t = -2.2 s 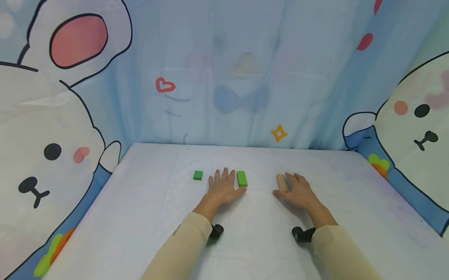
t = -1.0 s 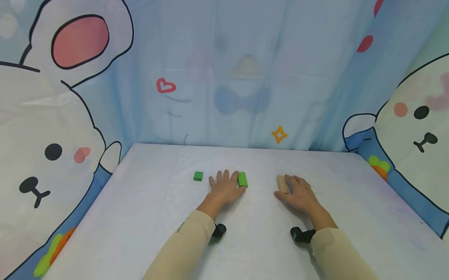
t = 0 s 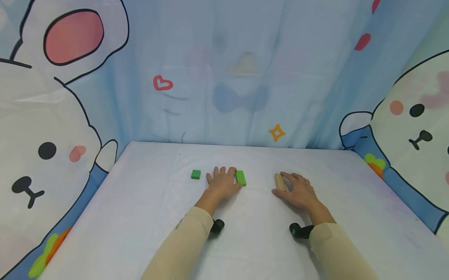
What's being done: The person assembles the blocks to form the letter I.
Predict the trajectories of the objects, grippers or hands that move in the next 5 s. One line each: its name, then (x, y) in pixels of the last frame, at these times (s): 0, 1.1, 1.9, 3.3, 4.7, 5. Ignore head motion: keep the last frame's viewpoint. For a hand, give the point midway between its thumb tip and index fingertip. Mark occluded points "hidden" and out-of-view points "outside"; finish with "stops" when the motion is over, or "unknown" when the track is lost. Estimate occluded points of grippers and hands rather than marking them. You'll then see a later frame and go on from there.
natural wooden rectangular block: (281, 182) (280, 182) (280, 181) (275, 183) (268, 191) (266, 192)
right hand: (289, 180) (289, 180) (287, 180) (283, 181) (275, 190) (274, 191)

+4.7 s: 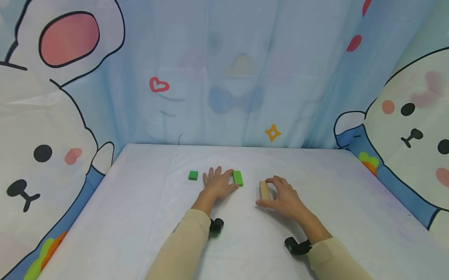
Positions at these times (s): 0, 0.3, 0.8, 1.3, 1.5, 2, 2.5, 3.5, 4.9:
natural wooden rectangular block: (265, 191) (263, 192) (260, 194) (256, 195) (255, 195) (251, 197) (248, 200) (243, 206) (243, 208)
right hand: (272, 190) (271, 190) (268, 192) (265, 193) (263, 194) (259, 196) unknown

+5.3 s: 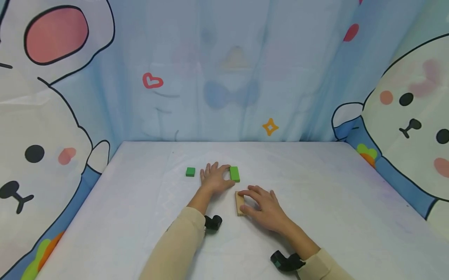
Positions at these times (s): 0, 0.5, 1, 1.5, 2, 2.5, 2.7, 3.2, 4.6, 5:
light green rectangular block: (234, 174) (235, 175) (233, 175) (232, 176) (232, 175) (227, 177) (225, 177) hidden (228, 197) (229, 203)

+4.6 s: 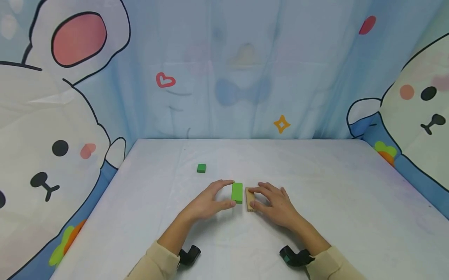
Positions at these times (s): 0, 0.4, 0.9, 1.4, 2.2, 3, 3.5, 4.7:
light green rectangular block: (237, 193) (238, 199) (240, 206) (245, 214) (249, 221) (251, 222) stops

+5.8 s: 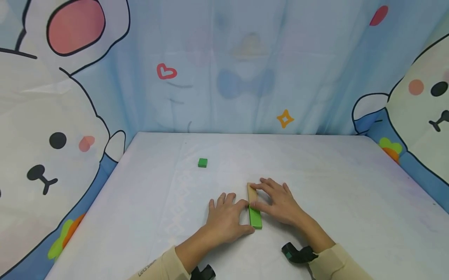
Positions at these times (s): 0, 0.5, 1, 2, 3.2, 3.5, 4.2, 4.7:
left hand: (262, 214) (263, 215) (263, 214) (250, 196) (237, 186) (235, 186) (226, 179) (221, 176)

